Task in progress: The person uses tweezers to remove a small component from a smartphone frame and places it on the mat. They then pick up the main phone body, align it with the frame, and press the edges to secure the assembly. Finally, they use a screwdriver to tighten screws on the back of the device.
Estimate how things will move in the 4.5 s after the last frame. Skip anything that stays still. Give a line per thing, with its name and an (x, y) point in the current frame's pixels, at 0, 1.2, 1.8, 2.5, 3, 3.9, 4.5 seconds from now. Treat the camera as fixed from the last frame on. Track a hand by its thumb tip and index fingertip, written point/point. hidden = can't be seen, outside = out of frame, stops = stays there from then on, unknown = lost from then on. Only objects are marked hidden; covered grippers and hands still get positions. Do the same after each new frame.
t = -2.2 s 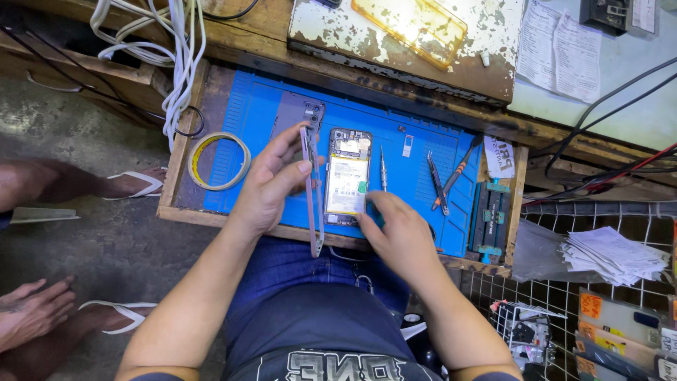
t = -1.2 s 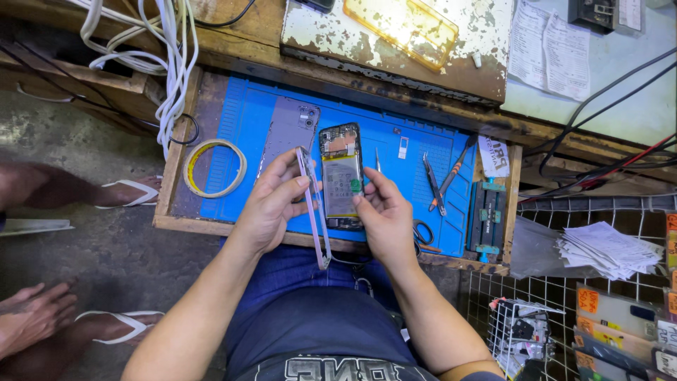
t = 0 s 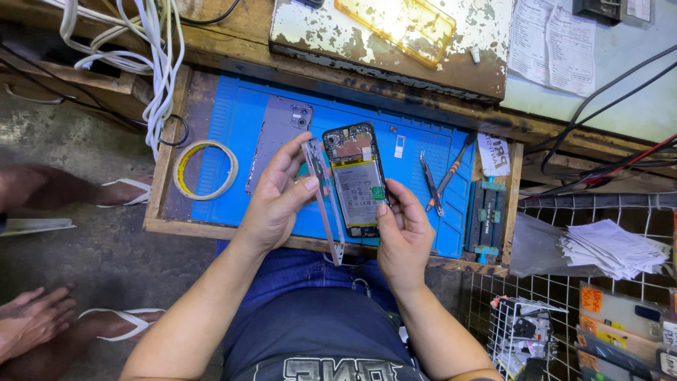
lavender phone frame: (325, 201) (330, 200) (323, 200) (323, 188) (325, 168) (365, 153) (367, 159)
black phone body with screen and battery: (357, 180) (348, 185) (332, 194) (335, 187) (342, 169) (366, 160) (369, 165)
left hand: (314, 181)/(311, 135) (325, 186)/(311, 135) (321, 188)/(310, 135) (322, 179)/(321, 128) (329, 135)/(340, 123) (350, 165)/(348, 149) (349, 171)/(349, 160)
right hand: (381, 206)/(389, 180) (365, 219)/(372, 194) (339, 234)/(343, 207) (318, 233)/(332, 187) (326, 208)/(335, 175) (386, 169)/(388, 147) (385, 170)/(386, 152)

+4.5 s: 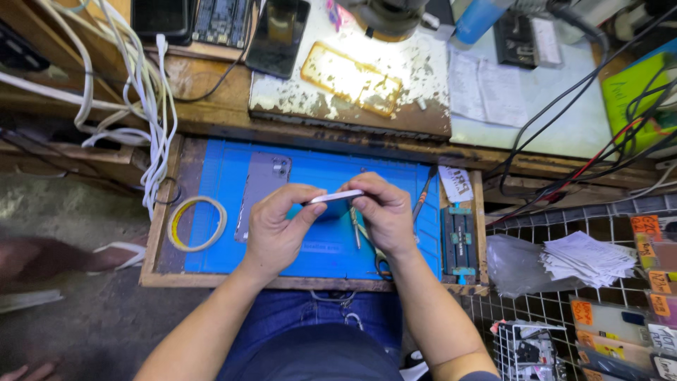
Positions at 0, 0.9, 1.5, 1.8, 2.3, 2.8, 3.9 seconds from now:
lavender phone frame: (336, 196) (309, 211) (297, 214) (295, 222) (291, 217) (297, 220) (305, 227)
black phone body with screen and battery: (336, 200) (308, 216) (298, 218) (297, 225) (292, 221) (298, 223) (306, 230)
left hand: (321, 208)/(320, 198) (303, 222)/(297, 201) (298, 219)/(290, 213) (297, 227)/(287, 220) (284, 227)/(275, 216) (279, 230)/(275, 223) (297, 239)/(294, 218)
right hand: (355, 204)/(353, 188) (316, 220)/(307, 206) (311, 218)/(305, 207) (311, 227)/(303, 216) (320, 219)/(313, 207) (324, 219)/(320, 210) (342, 214)/(339, 207)

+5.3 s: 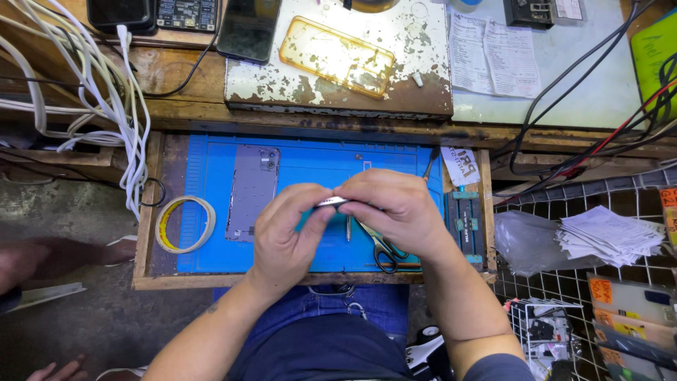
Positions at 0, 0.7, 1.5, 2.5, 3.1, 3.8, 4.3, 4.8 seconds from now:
lavender phone frame: (332, 201) (325, 196) (296, 196) (286, 213) (296, 213) (311, 211) (325, 213) (329, 210)
black phone body with screen and battery: (332, 205) (325, 199) (296, 201) (286, 216) (297, 216) (312, 214) (325, 216) (330, 213)
left hand: (331, 209)/(324, 194) (318, 207)/(314, 195) (287, 220)/(281, 198) (275, 221)/(272, 212) (290, 220)/(284, 214) (300, 225)/(295, 218) (315, 226)/(310, 218) (325, 222)/(318, 212)
right hand: (346, 211)/(344, 195) (349, 201)/(342, 187) (313, 208)/(301, 192) (308, 215)/(302, 203) (310, 219)/(300, 209) (326, 217)/(319, 206) (346, 210)/(340, 201) (345, 209)/(339, 203)

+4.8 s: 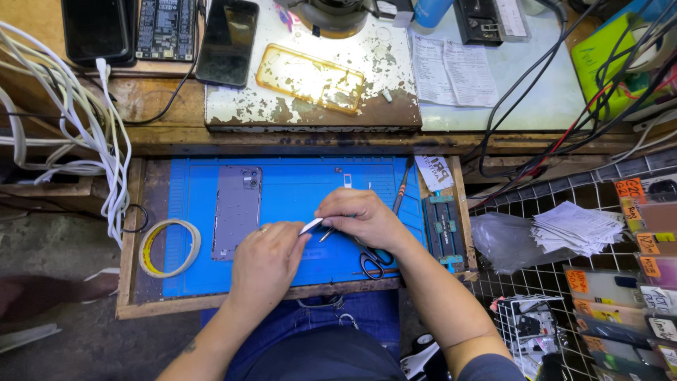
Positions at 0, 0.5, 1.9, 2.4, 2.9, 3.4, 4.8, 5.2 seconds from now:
lavender phone frame: (311, 224) (321, 206) (326, 204) (326, 216) (318, 222) (318, 219) (316, 209) (313, 215)
black phone body with screen and battery: (312, 228) (323, 208) (326, 209) (328, 220) (319, 225) (319, 223) (317, 214) (314, 218)
left hand: (307, 236)/(300, 227) (307, 227)/(300, 219) (320, 224)/(310, 199) (326, 223)/(317, 214) (318, 226)/(310, 219) (315, 227)/(309, 218) (307, 221)/(299, 213) (308, 222)/(302, 216)
right hand: (326, 223)/(320, 217) (341, 201)/(333, 189) (340, 209)/(333, 197) (333, 221)/(327, 209) (326, 228)/(320, 216) (325, 227)/(319, 215) (321, 216)/(315, 205) (321, 218)/(317, 210)

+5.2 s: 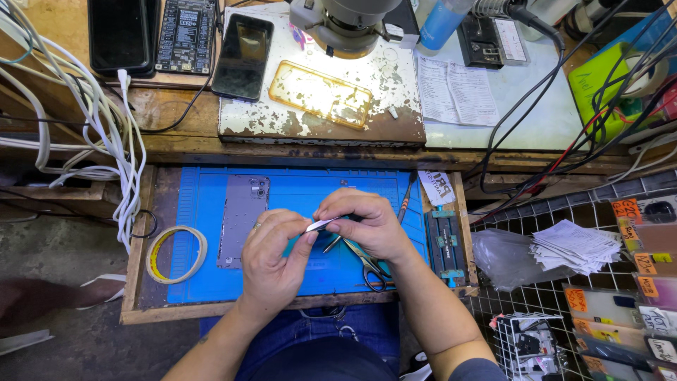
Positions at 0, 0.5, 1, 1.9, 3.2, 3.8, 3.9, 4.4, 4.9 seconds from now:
left hand: (315, 231)/(310, 225) (314, 231)/(306, 219) (317, 235)/(305, 228) (324, 244)/(302, 239) (322, 249)/(299, 243) (323, 248)/(299, 241) (322, 248)/(298, 241) (323, 246)/(299, 239) (324, 241)/(315, 234)
right hand: (327, 228)/(323, 220) (330, 226)/(325, 215) (331, 226)/(326, 215) (331, 231)/(324, 220) (330, 236)/(322, 224) (331, 235)/(325, 224) (331, 236)/(325, 225) (384, 200)/(367, 166) (333, 235)/(328, 226)

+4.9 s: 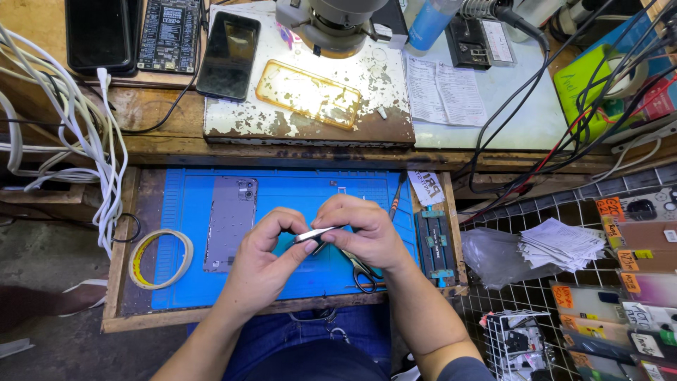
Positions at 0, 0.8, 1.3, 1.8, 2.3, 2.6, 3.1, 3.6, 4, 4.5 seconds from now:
right hand: (323, 237)/(319, 227) (327, 236)/(322, 226) (326, 236)/(320, 225) (335, 237)/(326, 211) (428, 267)/(433, 249) (415, 248)/(420, 231) (408, 244)/(411, 225) (413, 245)/(407, 225) (409, 244)/(400, 228) (394, 222)/(382, 208)

